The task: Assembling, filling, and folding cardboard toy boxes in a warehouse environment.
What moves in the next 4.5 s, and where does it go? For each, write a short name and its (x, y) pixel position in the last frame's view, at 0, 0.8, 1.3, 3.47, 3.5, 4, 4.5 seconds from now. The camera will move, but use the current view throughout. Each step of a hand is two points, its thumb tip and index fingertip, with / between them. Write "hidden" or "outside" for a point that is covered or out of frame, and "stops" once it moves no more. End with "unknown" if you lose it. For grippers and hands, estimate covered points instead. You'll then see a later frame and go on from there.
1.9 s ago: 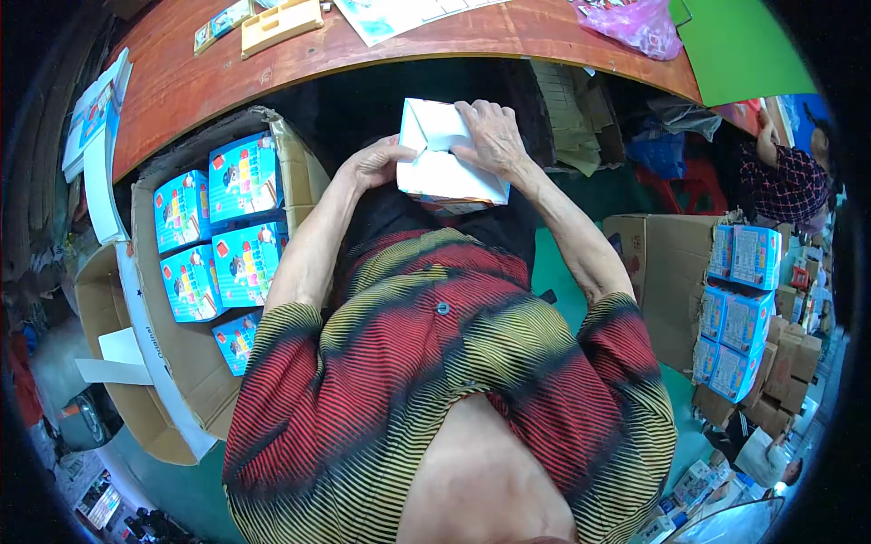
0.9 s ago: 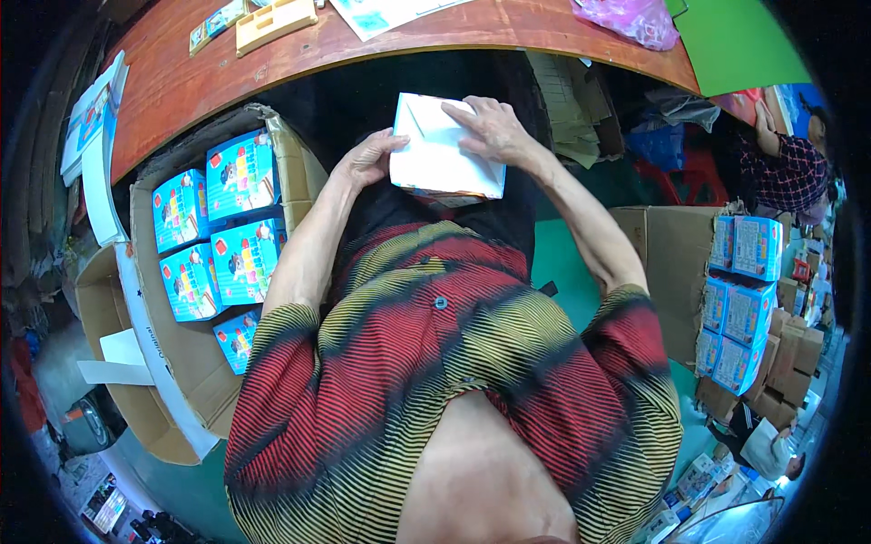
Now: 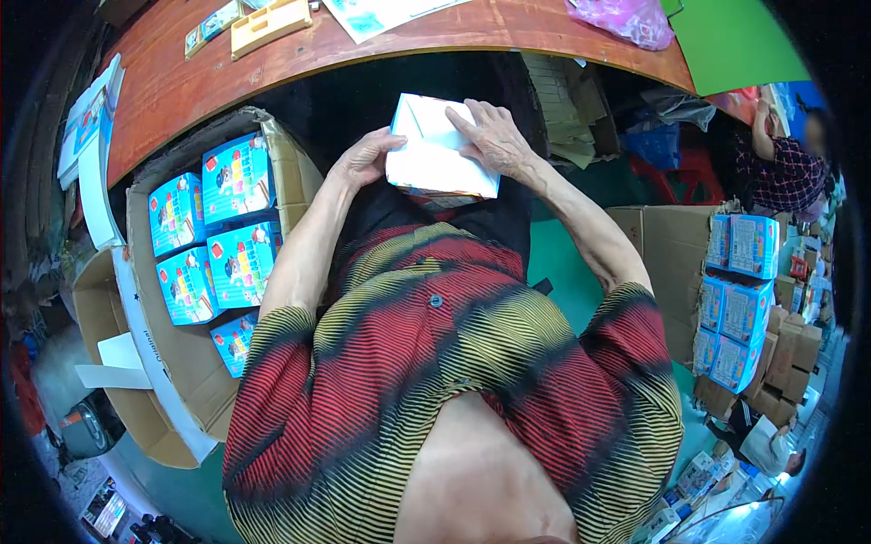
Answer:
white and blue cardboard toy box: (441, 150) (439, 149) (360, 312) (107, 332) stops
white and blue cardboard toy box: (94, 171) (94, 171) (94, 171) (107, 169) (106, 169) (102, 172) (108, 130)
left hand: (410, 139)/(420, 129) (401, 128)/(414, 129) (572, 173)/(565, 165) (133, 211)/(117, 208) (132, 211)/(118, 208) (109, 179)/(111, 183) (113, 199)/(114, 200)
right hand: (471, 149)/(452, 112) (461, 135)/(453, 99) (600, 92)/(589, 83) (513, 150)/(513, 152) (512, 151)/(512, 153) (488, 166)/(490, 167) (303, 165)/(292, 151)

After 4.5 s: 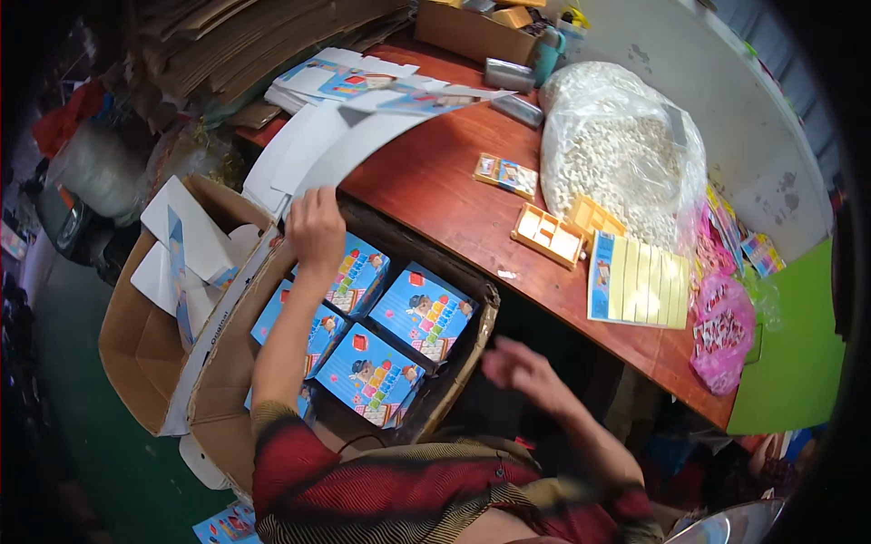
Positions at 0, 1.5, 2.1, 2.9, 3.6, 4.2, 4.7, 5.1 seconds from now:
white and blue cardboard toy box: (374, 133) (640, 373) (582, 403) (577, 407) (584, 408) (589, 404) (586, 415) (588, 418)
left hand: (331, 199)/(331, 201) (627, 369)/(615, 322) (607, 439)/(591, 387) (586, 433)/(589, 384) (560, 418)/(573, 387) (548, 428)/(574, 412) (542, 424)/(551, 421) (543, 411)/(538, 408)
right hand: (515, 376)/(499, 345) (594, 434)/(595, 426) (538, 459)/(549, 441) (545, 467)/(542, 450) (625, 422)/(636, 399) (567, 444)/(574, 423) (558, 443)/(558, 432) (581, 459)/(576, 441)

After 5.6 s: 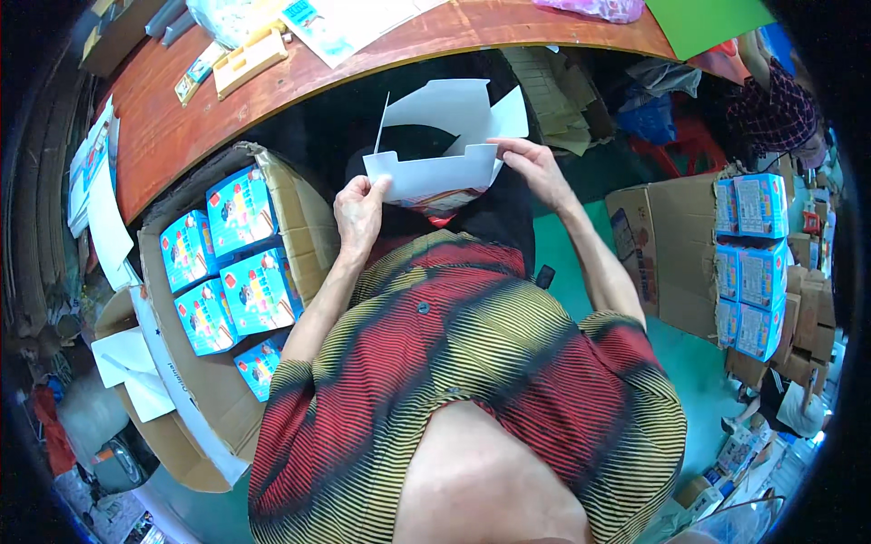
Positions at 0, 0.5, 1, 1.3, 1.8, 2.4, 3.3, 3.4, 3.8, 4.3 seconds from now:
white and blue cardboard toy box: (442, 150) (440, 146) (430, 142) (428, 138) (417, 159) (429, 151) (436, 148) (435, 148) (436, 157) (435, 156)
left hand: (387, 182)/(383, 193) (391, 170)/(373, 185) (386, 156)/(366, 161) (387, 157)/(361, 147) (393, 197)/(382, 182) (389, 168)/(373, 130) (419, 141)/(373, 115) (417, 140)/(377, 115) (414, 140)/(377, 120) (413, 146)/(371, 121)
right hand: (507, 158)/(491, 144) (491, 162)/(506, 149) (485, 161)/(495, 138) (482, 156)/(495, 127) (481, 163)/(479, 139) (477, 161)/(456, 124) (457, 136)/(477, 86) (455, 135)/(487, 76) (461, 147)/(450, 113) (442, 159)/(445, 132)

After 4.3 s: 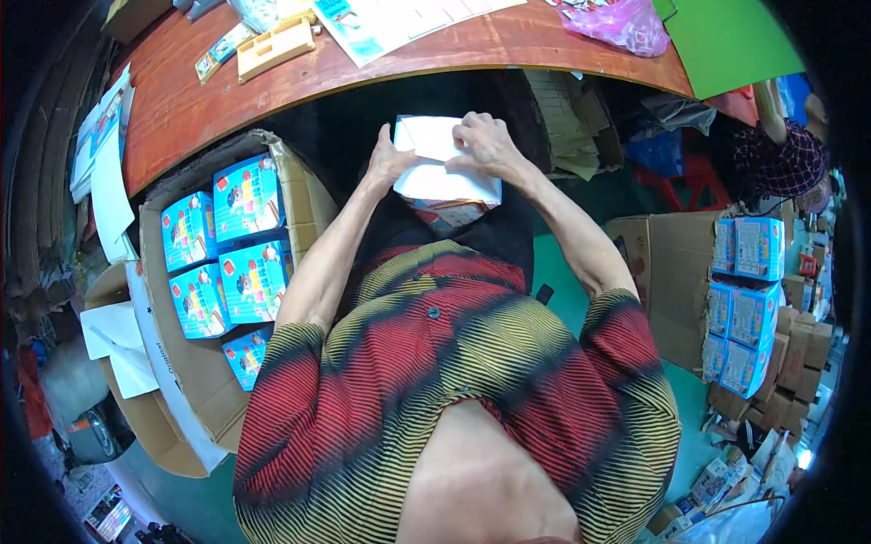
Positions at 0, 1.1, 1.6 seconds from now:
left hand: (427, 153)/(387, 124) (424, 164)/(428, 153) (418, 162)/(424, 152)
right hand: (455, 170)/(460, 144) (461, 167)/(453, 117) (460, 163)/(446, 123)

